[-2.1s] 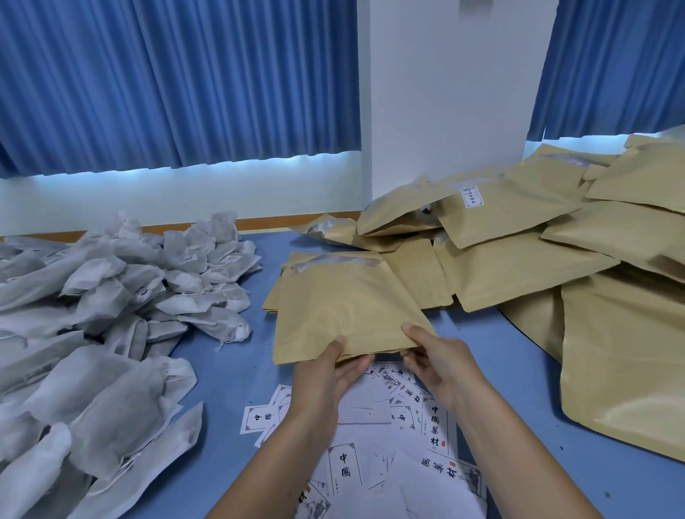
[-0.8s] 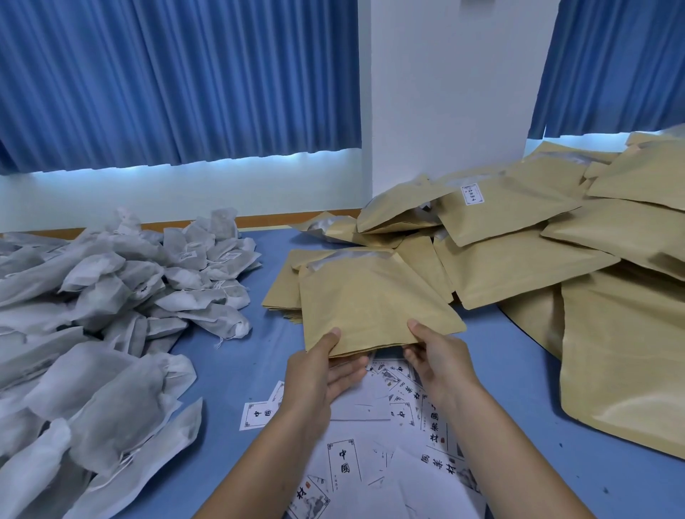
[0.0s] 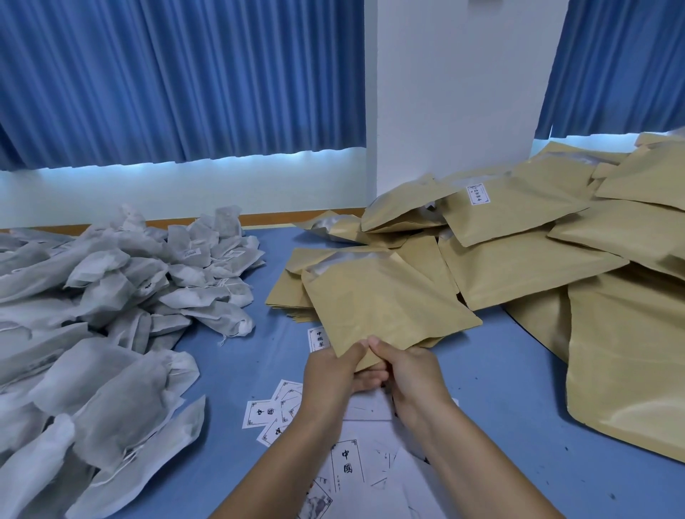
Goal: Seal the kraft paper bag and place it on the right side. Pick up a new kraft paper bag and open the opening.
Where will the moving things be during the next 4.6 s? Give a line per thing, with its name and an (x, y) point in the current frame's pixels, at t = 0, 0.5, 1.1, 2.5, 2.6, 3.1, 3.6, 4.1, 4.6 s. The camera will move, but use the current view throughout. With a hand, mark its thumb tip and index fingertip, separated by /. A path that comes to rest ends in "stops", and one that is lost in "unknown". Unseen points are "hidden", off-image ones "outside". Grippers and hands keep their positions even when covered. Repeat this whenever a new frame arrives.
kraft paper bag: (383, 303) (381, 303) (380, 303) (358, 288) (368, 265) (485, 235) (519, 166) stops
kraft paper bag: (289, 285) (289, 285) (289, 285) (289, 285) (289, 285) (289, 285) (370, 274) (384, 294) (366, 302)
left hand: (367, 341)/(376, 348) (366, 342)/(378, 356) (368, 344)/(379, 360) (329, 315)/(339, 297) (339, 298)/(346, 285) (461, 251)/(457, 236) (425, 333)/(410, 307) (337, 330)/(368, 326) (378, 364)/(373, 334)
right hand: (365, 341)/(365, 348) (384, 336)/(387, 334) (410, 326)/(418, 323) (432, 320)/(429, 295) (454, 306)/(450, 276) (571, 281)/(581, 255) (472, 290)/(464, 278) (424, 292)/(404, 296) (381, 334)/(369, 320)

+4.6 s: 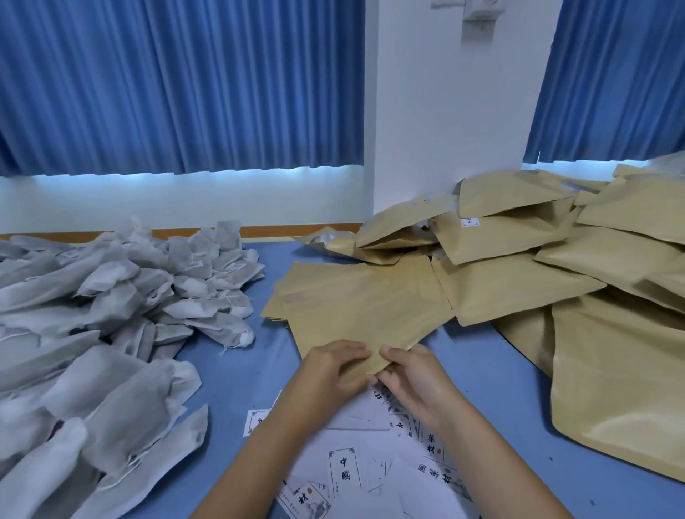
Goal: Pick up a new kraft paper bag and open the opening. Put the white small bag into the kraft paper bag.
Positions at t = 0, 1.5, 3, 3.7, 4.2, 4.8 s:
kraft paper bag: (366, 316) (332, 305) (312, 287) (320, 289) (341, 273) (298, 282)
small white sachet: (226, 331) (226, 331) (226, 331) (271, 343) (326, 345) hidden
left hand: (376, 376)/(371, 347) (338, 341)/(332, 347) (236, 297)/(235, 274) (273, 360)/(274, 325) (325, 344)/(328, 300) (317, 306)/(310, 296)
right hand: (378, 347)/(367, 334) (360, 351)/(350, 356) (365, 322)/(358, 317) (370, 322)/(369, 317) (375, 318)/(372, 320) (339, 325)/(318, 323)

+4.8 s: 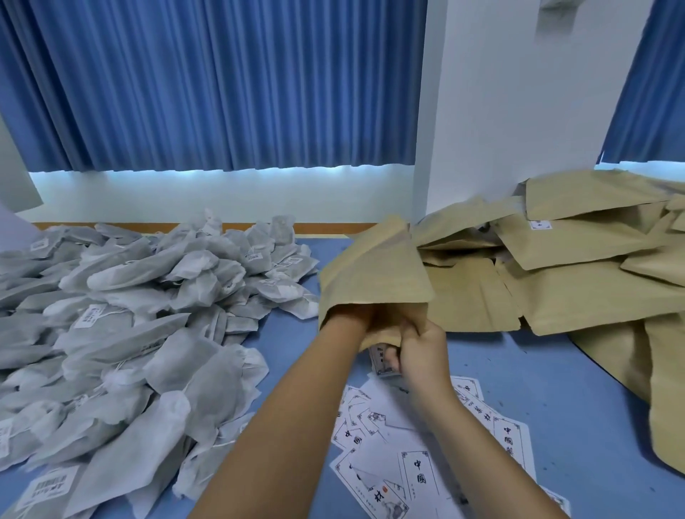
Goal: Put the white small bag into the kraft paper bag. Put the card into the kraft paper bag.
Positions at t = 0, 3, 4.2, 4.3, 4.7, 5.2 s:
kraft paper bag: (377, 278) (402, 283) (408, 313) (409, 314) (410, 300) (388, 303)
small white sachet: (283, 291) (451, 317) hidden hidden hidden hidden
small white sachet with label: (212, 455) (212, 455) (197, 500) (222, 482) (512, 415) hidden
small white sachet: (217, 391) (217, 391) (217, 391) (232, 393) (270, 404) (270, 404)
left hand: (380, 304)/(372, 294) (450, 317)/(438, 320) (279, 447)/(275, 447) (294, 426)/(294, 410) (431, 360)/(446, 345) (419, 323)/(403, 314)
right hand: (408, 325)/(388, 321) (426, 331)/(427, 330) (447, 372)/(444, 351) (444, 370)/(443, 351) (442, 369)/(447, 360) (420, 353)/(418, 352)

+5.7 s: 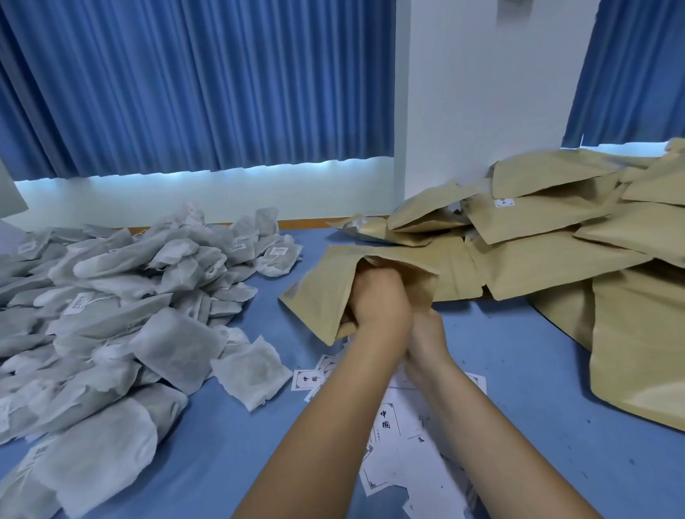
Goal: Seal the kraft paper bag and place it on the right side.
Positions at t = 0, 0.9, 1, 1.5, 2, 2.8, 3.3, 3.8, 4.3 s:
kraft paper bag: (351, 284) (391, 276) (391, 276) (392, 273) (376, 265) (393, 272) (396, 272) (388, 276) (409, 282)
white printed card: hidden hidden (372, 410) (432, 330) hidden hidden hidden hidden hidden
left hand: (380, 290)/(376, 276) (387, 434)/(372, 395) (387, 419)/(377, 391) (406, 291)/(406, 302) (376, 275)/(364, 260) (432, 306)/(432, 289) (418, 310)/(417, 319) (358, 279)/(369, 298) (404, 303)/(429, 352)
right hand: (397, 314)/(401, 316) (426, 314)/(429, 303) (427, 314)/(428, 304) (420, 311)/(416, 310) (405, 311)/(400, 305) (428, 314)/(416, 313) (427, 319)/(428, 320) (405, 320)/(391, 315) (434, 299)/(421, 293)

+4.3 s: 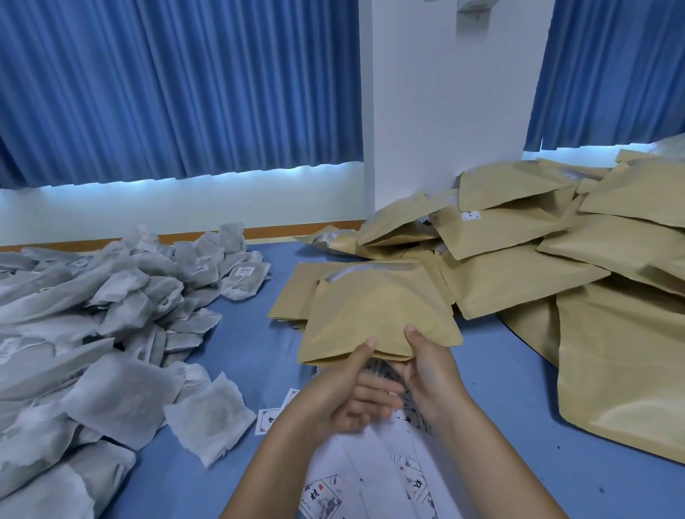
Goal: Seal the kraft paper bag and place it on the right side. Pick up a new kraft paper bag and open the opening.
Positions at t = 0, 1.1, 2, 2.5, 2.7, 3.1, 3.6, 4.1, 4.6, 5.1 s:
kraft paper bag: (377, 310) (352, 316) (367, 318) (389, 316) (392, 316) (385, 317) (367, 314) (385, 291) (479, 271) (601, 192)
left hand: (372, 334)/(399, 387) (348, 337)/(353, 342) (355, 341)/(358, 350) (351, 346)/(354, 356) (356, 351)/(361, 357) (353, 351)/(360, 363) (330, 342)/(329, 358) (331, 313)/(318, 297) (430, 295)/(438, 281) (498, 249)/(507, 242)
right hand: (403, 325)/(391, 319) (393, 333)/(395, 337) (371, 348)/(375, 342) (377, 345)/(382, 343) (366, 350)/(367, 352) (386, 343)/(392, 341) (435, 339)/(431, 337) (473, 326)/(454, 311) (589, 324)/(577, 300) (602, 244)/(595, 242)

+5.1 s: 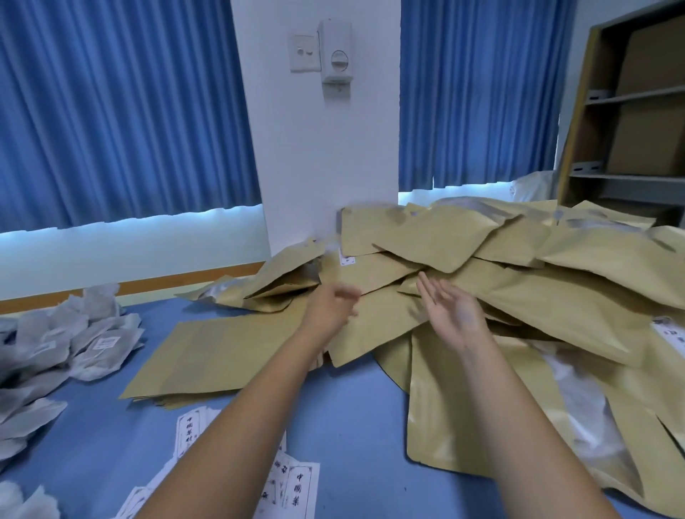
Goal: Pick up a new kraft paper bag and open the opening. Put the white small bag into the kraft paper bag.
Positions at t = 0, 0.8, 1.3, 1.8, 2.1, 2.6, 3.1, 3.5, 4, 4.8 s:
kraft paper bag: (225, 351) (245, 357) (216, 373) (217, 372) (211, 372) (205, 369) (196, 378) (198, 370) (172, 366) (192, 365)
small white sachet: (30, 505) (30, 505) (30, 505) (30, 505) (30, 505) (30, 505) (30, 505) (30, 505) (30, 505) (84, 513)
left hand: (350, 297)/(359, 289) (179, 422)/(198, 419) (205, 446)/(207, 433) (198, 443)/(205, 444) (203, 435)/(207, 445) (187, 427)/(197, 425) (146, 427)/(140, 456) (150, 463)/(192, 410) (73, 438)/(102, 402) (50, 483)/(23, 449)
right hand: (431, 286)/(434, 281) (247, 390)/(238, 390) (213, 430)/(202, 427) (213, 448)/(204, 443) (215, 437)/(210, 424) (218, 425)/(203, 435) (205, 442)/(178, 445) (242, 426)/(223, 437) (223, 422)/(194, 405) (215, 420)/(205, 406)

